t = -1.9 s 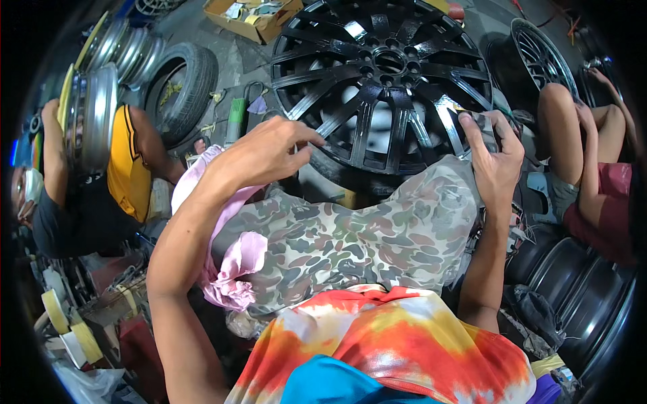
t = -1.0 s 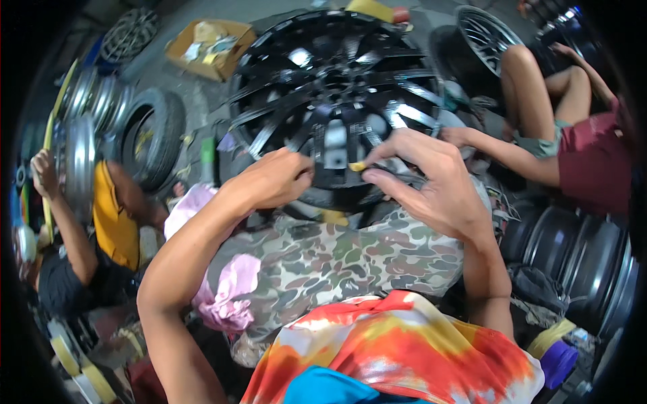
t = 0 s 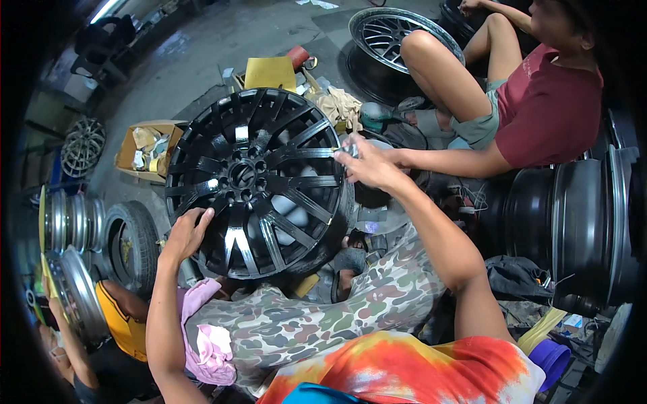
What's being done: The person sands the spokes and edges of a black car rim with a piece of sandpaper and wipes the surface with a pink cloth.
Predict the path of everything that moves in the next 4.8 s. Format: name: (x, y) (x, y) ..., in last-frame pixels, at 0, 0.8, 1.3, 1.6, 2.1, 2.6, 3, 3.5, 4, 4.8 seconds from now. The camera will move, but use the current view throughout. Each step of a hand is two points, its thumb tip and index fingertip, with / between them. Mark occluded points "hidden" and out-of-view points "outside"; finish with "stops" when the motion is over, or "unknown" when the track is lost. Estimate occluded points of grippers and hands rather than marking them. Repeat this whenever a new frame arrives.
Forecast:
piece of dark sandpaper: (348, 149) (349, 115) (424, 32) (430, 21) (419, 27) (387, 81) (321, 217) (286, 267) (275, 266) (276, 261)
left hand: (210, 208)/(202, 209) (217, 212)/(215, 223) (217, 212)/(214, 214) (218, 212)/(214, 213) (225, 220)/(213, 223) (224, 227)/(208, 228) (257, 257)/(242, 249) (266, 263)/(254, 243) (226, 223)/(214, 220) (230, 223)/(217, 221)
right hand: (336, 152)/(345, 147) (337, 119)/(345, 110) (433, 44)/(418, 27) (440, 32)/(425, 15) (427, 42)/(411, 21) (398, 83)/(374, 70) (310, 220)/(307, 212) (282, 271)/(279, 265) (276, 268)/(271, 263) (274, 263)/(276, 259)

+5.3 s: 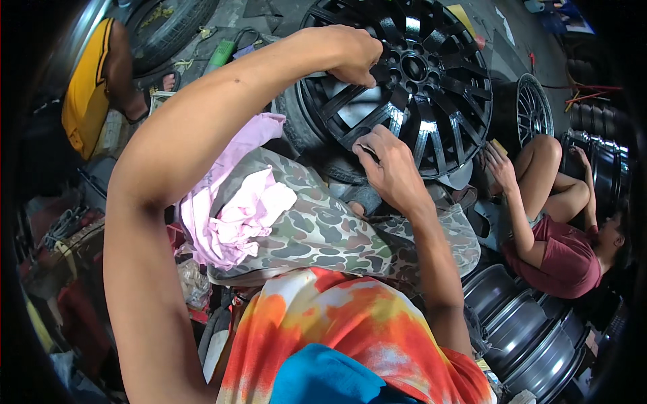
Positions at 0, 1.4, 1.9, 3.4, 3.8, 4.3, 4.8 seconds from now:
piece of dark sandpaper: (367, 150) (368, 152) (371, 156) (371, 157) (372, 155) (377, 158) (378, 161)
left hand: (370, 84)/(355, 66) (362, 88)/(345, 75) stops
right hand: (362, 148)/(361, 144) (362, 151)/(362, 146) (365, 154)/(365, 147) (368, 158)/(367, 149) (367, 154)/(367, 145) (372, 158)/(371, 150) (380, 168)/(371, 149)

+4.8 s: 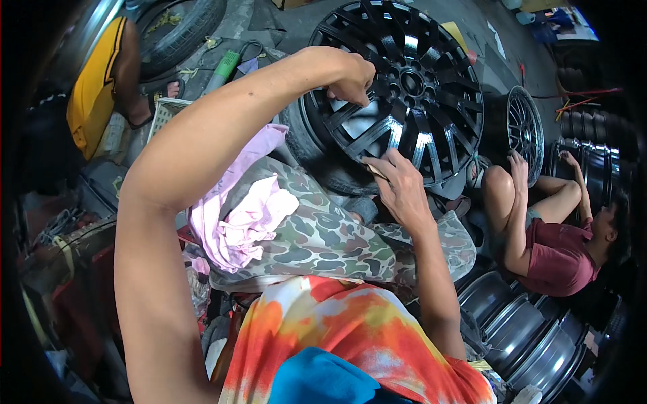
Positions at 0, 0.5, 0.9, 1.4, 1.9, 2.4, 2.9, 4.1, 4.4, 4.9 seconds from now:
pink cloth: (241, 212) (241, 212) (241, 212) (241, 212) (245, 184) (315, 146) (317, 159) (304, 214) (292, 206) (290, 212)
piece of dark sandpaper: (375, 170) (369, 170) (367, 165) (414, 164) (458, 183) (469, 188) (467, 190) (460, 180) (457, 177) (454, 182)
left hand: (360, 101)/(346, 92) (357, 99)/(343, 89) (359, 102)/(346, 93) (355, 87)/(337, 76) (246, 150)/(247, 127) (344, 173)/(371, 156) (340, 168)/(347, 156) (349, 186)/(352, 179) (329, 186)/(348, 153) (332, 192)/(350, 168)
right hand: (377, 176)/(369, 158) (373, 176)/(366, 158) (368, 171)/(363, 155) (411, 164)/(411, 156) (453, 180)/(461, 170) (465, 185)/(473, 180) (464, 189)/(471, 182) (451, 176)/(462, 177) stops

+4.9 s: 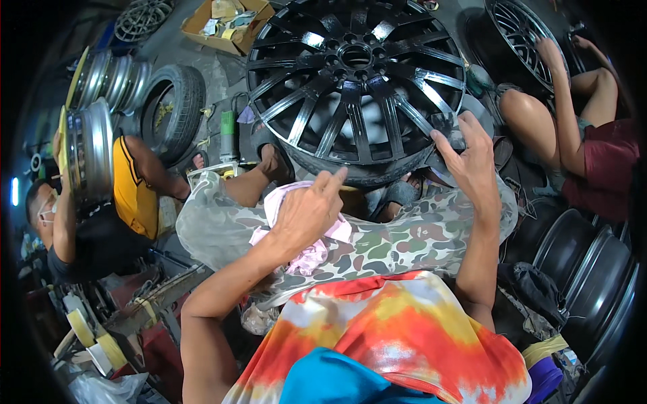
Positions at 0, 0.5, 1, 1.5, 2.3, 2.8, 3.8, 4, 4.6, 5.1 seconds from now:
pink cloth: (300, 228) (298, 223) (306, 216) (292, 214) (303, 213) (303, 215) (304, 222) (302, 225) (199, 139) (231, 152)
piece of dark sandpaper: (450, 131) (447, 129) (447, 130) (446, 132) (446, 132) (442, 129) (463, 135) (493, 134) (473, 159) (465, 168)
left hand: (334, 197)/(340, 168) (331, 176)/(326, 164) (341, 161)/(335, 157) (328, 161)/(322, 151) (338, 177)/(338, 160) (334, 173)/(336, 163) (358, 195)/(359, 188) (347, 213)/(350, 199) (169, 124)/(161, 121) (214, 129)/(205, 135)
right hand: (436, 130)/(453, 123) (435, 131)/(452, 124) (436, 133)/(450, 122) (435, 138)/(450, 125) (437, 138)/(447, 124) (432, 136)/(444, 126) (449, 136)/(440, 117) (484, 139)/(472, 122) (464, 199)/(472, 201) (463, 173)/(471, 171)

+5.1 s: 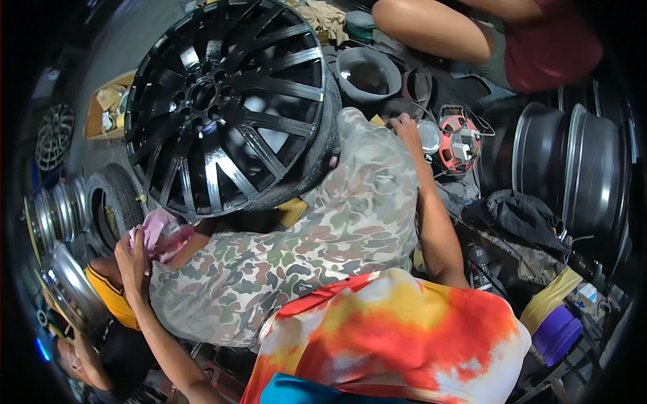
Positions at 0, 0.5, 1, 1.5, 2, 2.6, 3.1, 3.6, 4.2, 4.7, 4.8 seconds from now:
piece of dark sandpaper: (382, 122) (369, 94) (358, 73) (375, 82) (385, 85) (389, 79) (368, 86) (367, 79) (363, 77) (369, 77) (369, 76)
left hand: (138, 226)/(137, 232) (146, 227)/(143, 237) (147, 228)/(144, 239) (148, 227)/(145, 240) (149, 228)/(147, 239) (149, 228)/(147, 239) (150, 229)/(146, 238) (149, 229)/(146, 236) (152, 231)/(148, 231) (156, 233)/(152, 242) (156, 233)/(152, 243)
right hand: (383, 129)/(391, 122) (379, 88)/(380, 81) (356, 73)/(360, 64) (365, 78)/(375, 84) (378, 69)/(378, 68) (379, 76)/(380, 72) (364, 79)/(368, 67) (356, 78)/(367, 70) (358, 73)/(367, 66) (358, 75)/(371, 68) (357, 77)/(369, 72)

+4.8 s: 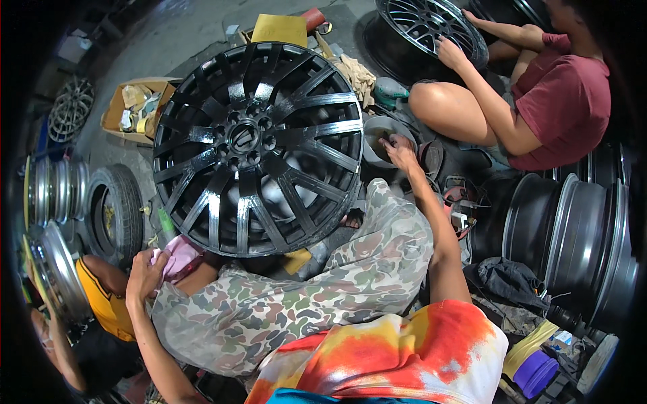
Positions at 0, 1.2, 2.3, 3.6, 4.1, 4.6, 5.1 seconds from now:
pink cloth: (177, 258) (187, 266) (174, 260) (139, 240) (138, 211) (222, 221) (215, 223)
piece of dark sandpaper: (388, 141) (379, 147) (380, 145) hidden (263, 224) (282, 221) (306, 212)
left hand: (165, 251)/(158, 259) (175, 272)/(156, 264) (150, 244)/(157, 257) (135, 235)/(108, 212) (135, 189)/(136, 177) (257, 249)/(259, 235) (205, 229)/(211, 210)
right hand: (378, 141)/(389, 137) (377, 150)/(378, 142) (385, 151)/(386, 145) (153, 228)/(135, 210) (256, 223)/(258, 213) (270, 225)/(279, 208) (299, 219)/(303, 203)

